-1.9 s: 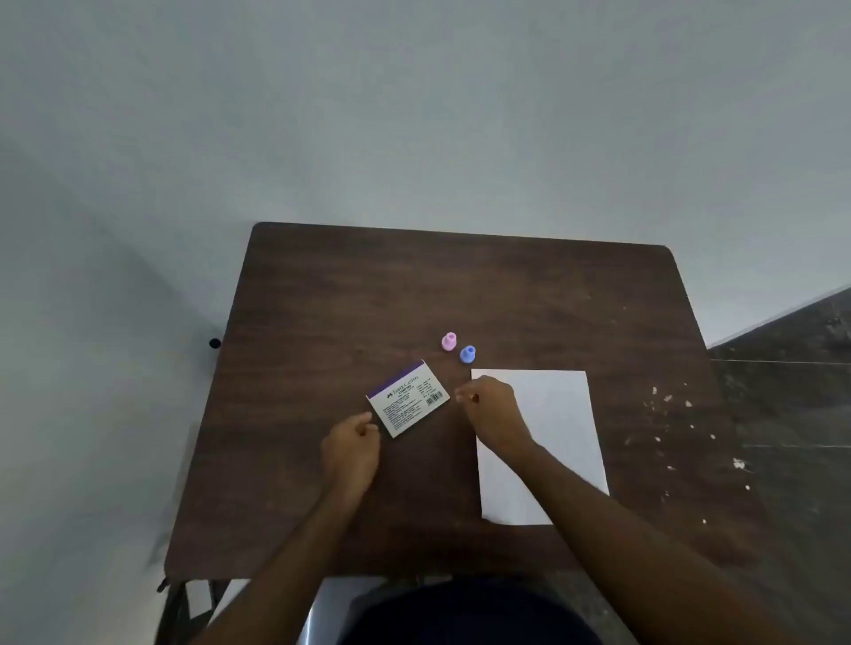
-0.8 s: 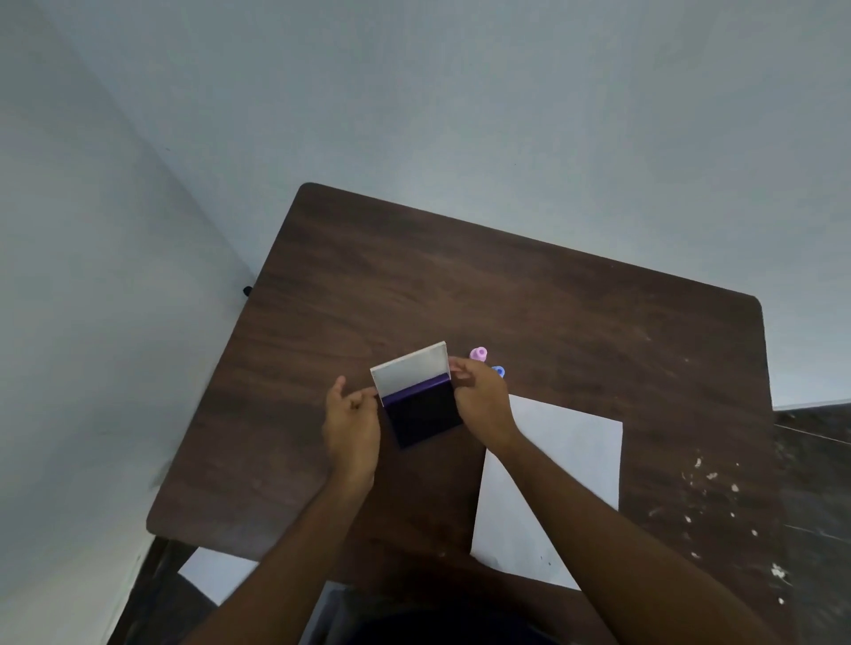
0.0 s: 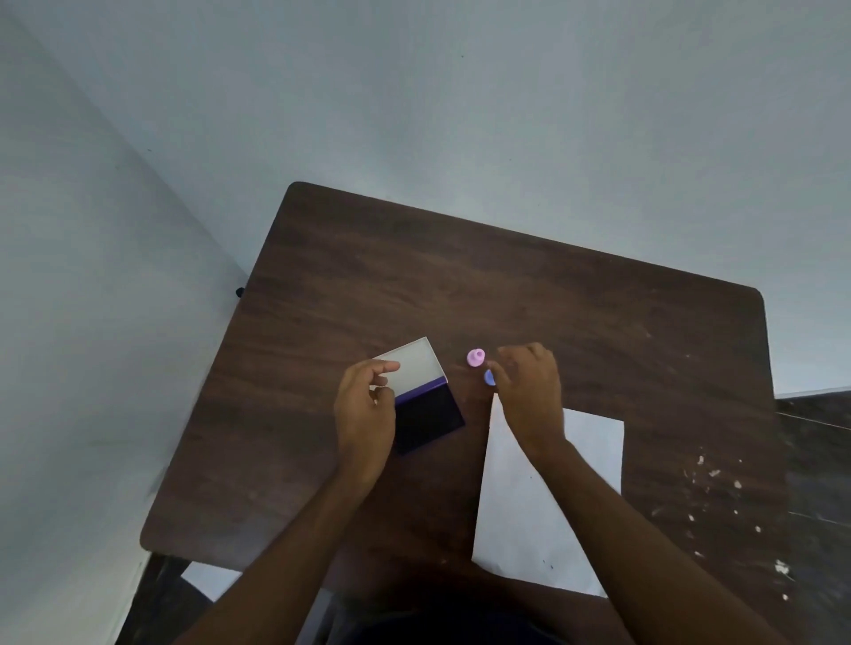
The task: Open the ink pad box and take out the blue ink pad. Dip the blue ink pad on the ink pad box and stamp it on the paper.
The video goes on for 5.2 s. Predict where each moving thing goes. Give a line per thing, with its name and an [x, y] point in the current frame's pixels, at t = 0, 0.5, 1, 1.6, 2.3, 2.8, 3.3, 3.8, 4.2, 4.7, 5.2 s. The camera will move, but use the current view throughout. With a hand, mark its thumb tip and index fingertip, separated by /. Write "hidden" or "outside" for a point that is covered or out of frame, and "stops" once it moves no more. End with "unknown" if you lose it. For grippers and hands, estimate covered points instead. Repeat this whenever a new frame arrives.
blue stamp: [489, 378] [497, 373] [519, 398] [529, 400] [537, 397] [529, 395] [513, 401] [487, 408] [465, 408] [444, 418] [419, 414]
blue stamp cap: hidden hidden [508, 399] [485, 390] [479, 389] stops
left hand: [381, 387]/[396, 367] [439, 388]/[453, 372] [516, 403]/[503, 379] [492, 399]/[483, 379] [473, 398]/[460, 383] [518, 412]/[506, 387] [514, 412]/[495, 382] [491, 419]/[476, 388] [469, 421]/[452, 390] [418, 451]/[386, 404] [423, 446]/[389, 397]
right hand: [493, 365]/[499, 361] [486, 371]/[495, 378] [524, 398]/[509, 394] [532, 399]/[518, 394] [543, 395]/[515, 393] [534, 394]/[514, 385] [520, 402]/[496, 391] [492, 408]/[464, 396] [469, 410]/[445, 397] [445, 419]/[447, 409] [414, 441]/[424, 406]

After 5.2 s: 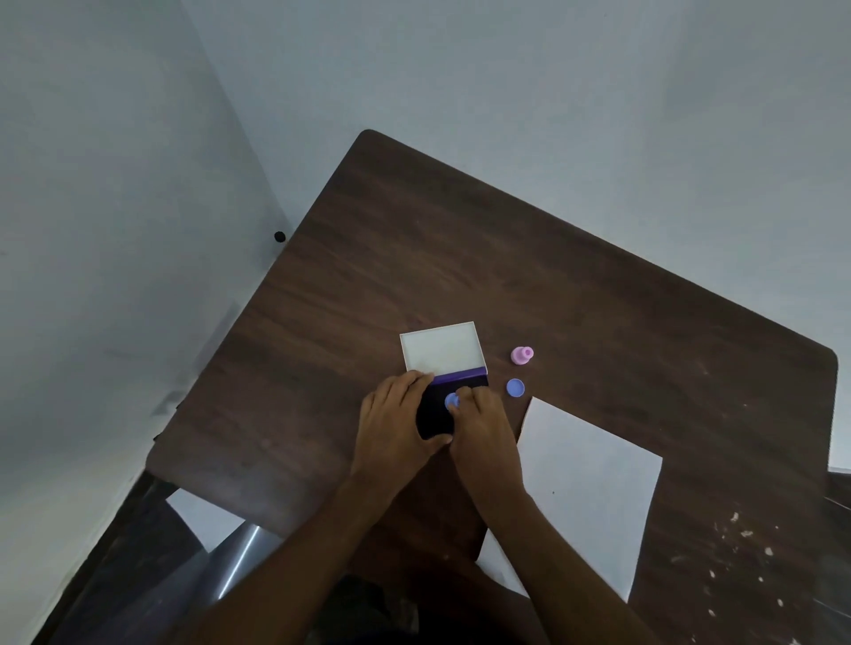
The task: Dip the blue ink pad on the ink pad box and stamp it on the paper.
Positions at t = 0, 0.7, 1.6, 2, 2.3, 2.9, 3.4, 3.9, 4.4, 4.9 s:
blue stamp: [452, 400] [450, 403] [460, 402] [537, 418] [572, 422] [545, 415] stops
left hand: [452, 435]/[425, 376] [449, 428]/[427, 377] [454, 434]/[427, 376] [476, 437]/[459, 389] [509, 442]/[508, 415] [519, 444]/[502, 428] [519, 436]/[500, 413] [517, 439]/[498, 418] [511, 453]/[499, 425] [508, 450]/[494, 425]
right hand: [442, 427]/[458, 394] [435, 425]/[454, 390] [457, 407]/[464, 396] [543, 425]/[523, 410] [581, 428]/[561, 419] [534, 415]/[549, 418] [529, 415]/[538, 414] [529, 408]/[542, 414] stops

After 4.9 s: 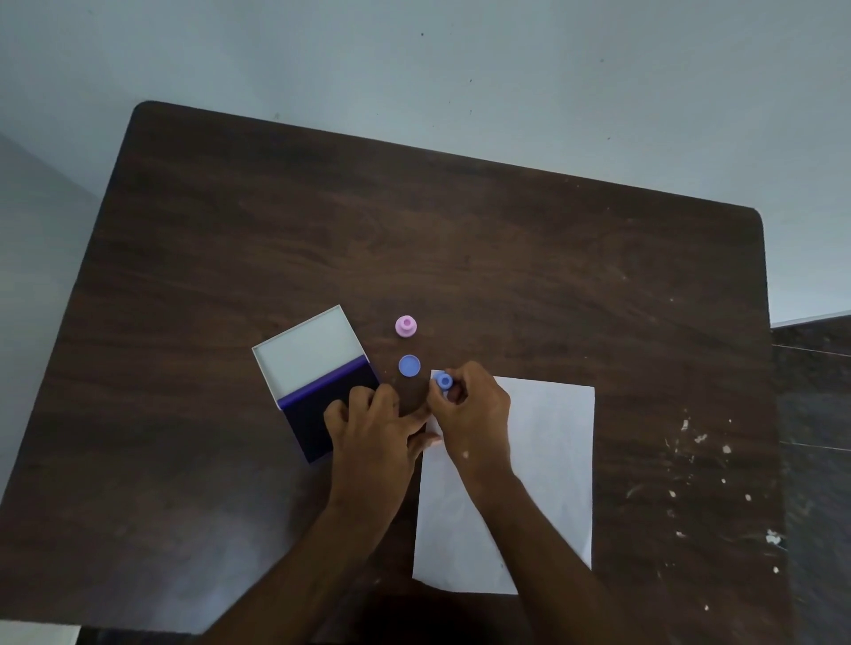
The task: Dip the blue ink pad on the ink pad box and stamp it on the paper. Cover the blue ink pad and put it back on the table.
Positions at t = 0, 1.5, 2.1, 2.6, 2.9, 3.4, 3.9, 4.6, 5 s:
blue stamp: [444, 382] [496, 382] [477, 385] [469, 388] [461, 387] [455, 379] [451, 350] [433, 339] [432, 339]
blue stamp cap: [410, 366] [413, 365] [432, 383] [445, 386] [447, 384] [443, 379] [440, 350] hidden hidden
left hand: [421, 437]/[397, 415] [420, 380]/[402, 361] [437, 397]/[424, 367] [461, 399]/[430, 352] [447, 402]/[428, 371] [436, 401]/[419, 375] [427, 390]/[400, 347] [393, 382]/[372, 355] [390, 376]/[370, 351]
right hand: [430, 382]/[446, 388] [496, 394]/[479, 387] [487, 393]/[470, 386] [481, 393]/[464, 382] [479, 391]/[467, 379] [475, 376]/[462, 371] [466, 348]/[464, 340] [427, 341]/[441, 330] [423, 340]/[437, 329]

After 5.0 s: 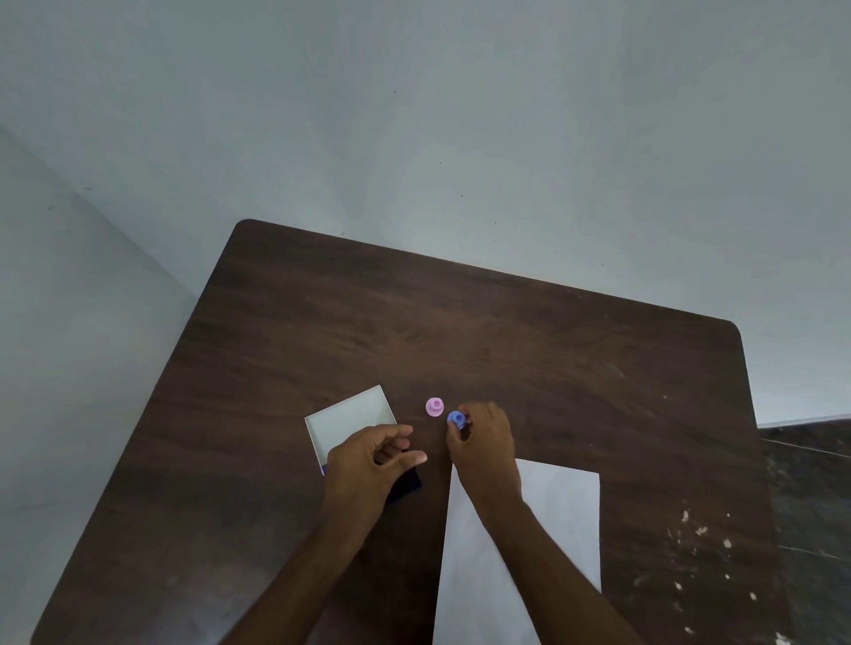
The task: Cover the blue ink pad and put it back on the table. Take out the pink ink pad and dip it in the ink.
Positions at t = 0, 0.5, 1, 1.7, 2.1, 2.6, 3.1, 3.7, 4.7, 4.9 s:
pink stamp: [435, 407] [431, 407] [449, 421] [464, 426] [473, 425] [480, 426] [488, 421] [468, 429] [381, 472] [377, 471]
pink stamp cap: hidden hidden [440, 421] [454, 426] [416, 401] stops
left hand: [424, 451]/[407, 427] [410, 448]/[399, 426] [446, 436]/[429, 406] [466, 431]/[449, 412] [423, 407]/[422, 381] [426, 401]/[422, 384] [425, 402]/[421, 381] [467, 441]/[445, 402] [378, 519]/[343, 452] [380, 519]/[348, 451]
right hand: [449, 420]/[461, 412] [427, 408]/[430, 403] [456, 420]/[438, 416] [470, 421]/[446, 417] [478, 421]/[456, 417] [484, 421]/[462, 418] [491, 422]/[471, 417] [472, 429]/[446, 417] [370, 467]/[386, 472] [365, 472]/[388, 461]

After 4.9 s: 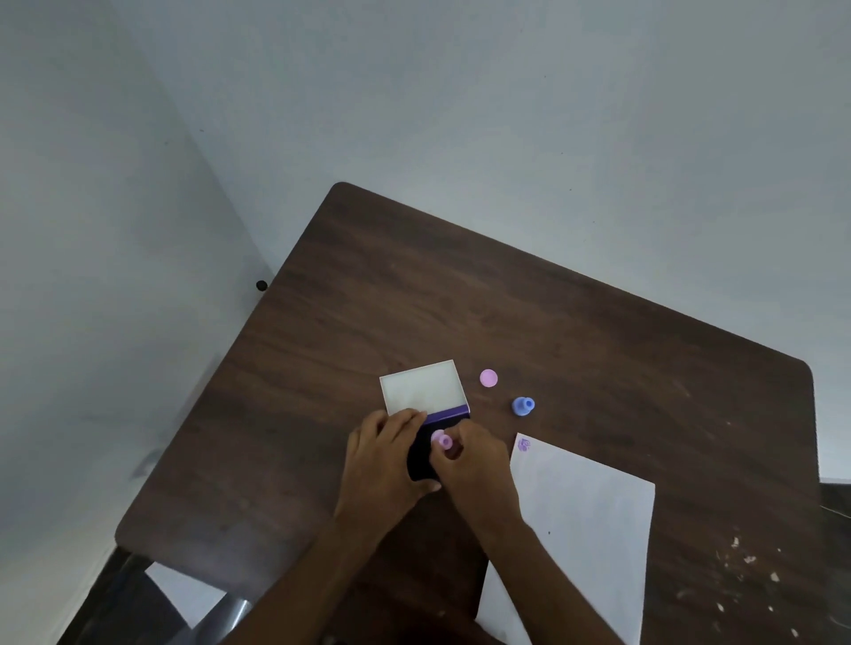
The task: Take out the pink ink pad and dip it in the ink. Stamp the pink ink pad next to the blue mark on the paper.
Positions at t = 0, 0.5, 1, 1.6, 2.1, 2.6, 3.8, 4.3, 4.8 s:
pink stamp: [441, 440] [437, 446] [437, 445] [438, 445] [437, 444] [546, 450] stops
left hand: [445, 483]/[419, 415] [442, 473]/[419, 416] [440, 474]/[418, 420] [442, 469]/[418, 414] [444, 471]/[419, 413] [505, 463]/[487, 417] [522, 463]/[512, 433] stops
right hand: [436, 437]/[453, 432] [429, 444]/[451, 436] [428, 442]/[442, 438] [428, 443]/[442, 437] [430, 442]/[444, 438] [552, 454]/[531, 444] [540, 450]/[544, 452] [537, 448]/[543, 451] [533, 447]/[542, 452]

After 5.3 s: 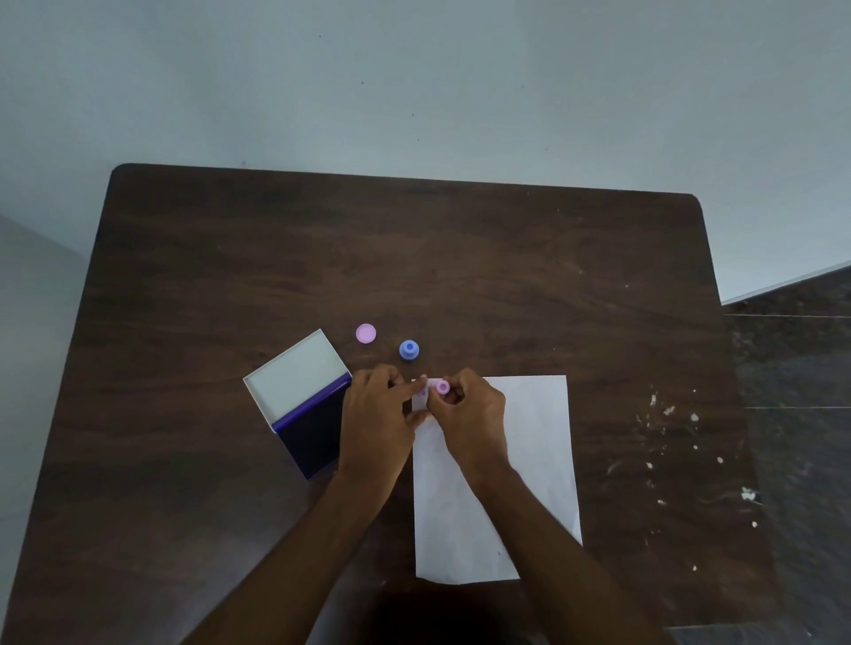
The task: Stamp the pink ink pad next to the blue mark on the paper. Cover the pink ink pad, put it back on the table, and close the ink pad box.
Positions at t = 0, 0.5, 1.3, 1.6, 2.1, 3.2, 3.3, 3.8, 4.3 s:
pink stamp: [440, 386] [440, 386] [475, 382] [449, 383] [458, 371] [455, 366] [454, 367] stops
pink stamp cap: [366, 332] [366, 332] [366, 332] [366, 332] [366, 332] [393, 349] [393, 354] [395, 358] [438, 373]
left hand: [426, 402]/[406, 377] [424, 404]/[403, 380] [426, 411]/[410, 382] [428, 410]/[411, 383] [382, 370]/[369, 358] [401, 353]/[389, 335] [404, 357]/[393, 341] [402, 357]/[400, 333] [439, 385]/[430, 352]
right hand: [430, 380]/[443, 392] [428, 383]/[441, 391] [467, 374]/[473, 375] [454, 382]/[454, 374] [462, 382]/[447, 376] [459, 376]/[442, 372] stops

